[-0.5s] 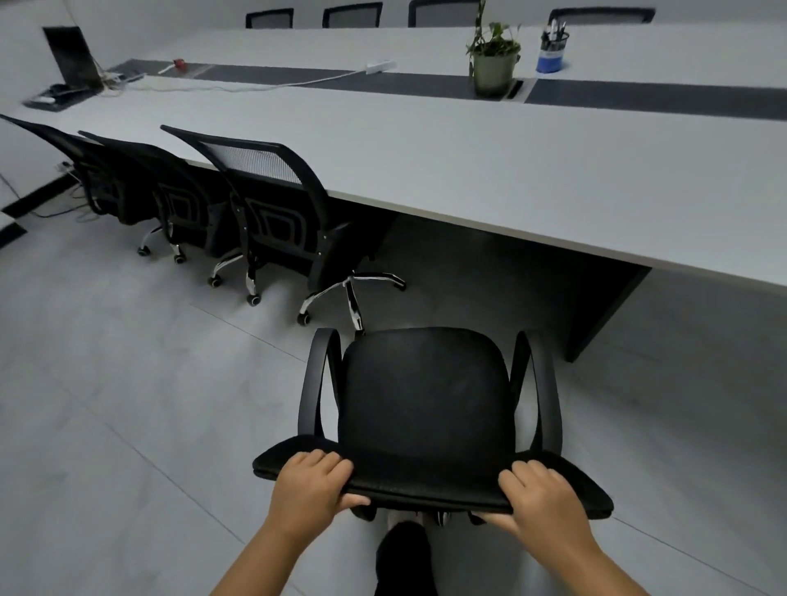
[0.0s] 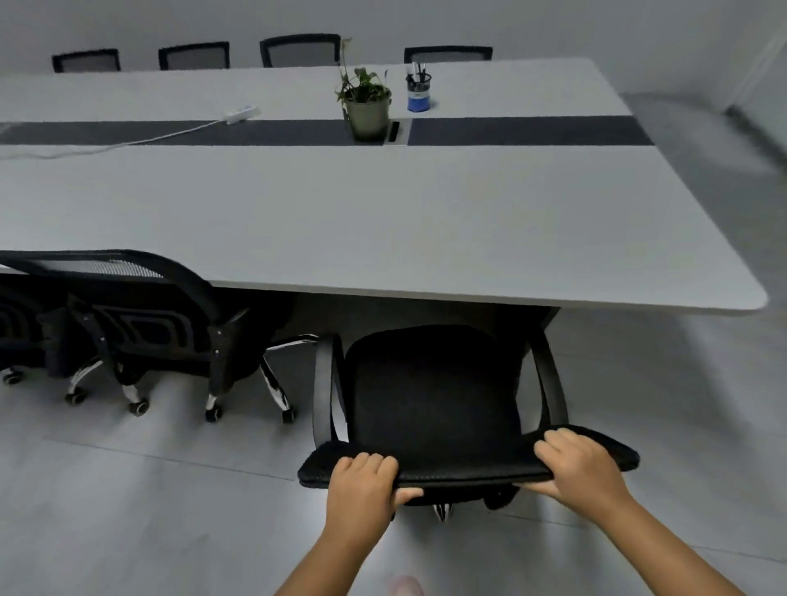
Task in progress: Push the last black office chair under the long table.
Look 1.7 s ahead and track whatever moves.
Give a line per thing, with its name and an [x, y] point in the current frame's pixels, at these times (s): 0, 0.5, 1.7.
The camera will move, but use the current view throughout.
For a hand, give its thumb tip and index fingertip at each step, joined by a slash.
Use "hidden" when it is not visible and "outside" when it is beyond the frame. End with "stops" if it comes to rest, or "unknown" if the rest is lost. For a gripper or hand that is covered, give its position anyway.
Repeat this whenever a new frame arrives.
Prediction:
black office chair: [449, 424] [434, 355] [416, 302]
left hand: [424, 481]/[384, 489] [410, 380]/[382, 379] [388, 290]/[370, 304]
right hand: [510, 481]/[550, 468] [492, 396]/[527, 383] [450, 321]/[469, 307]

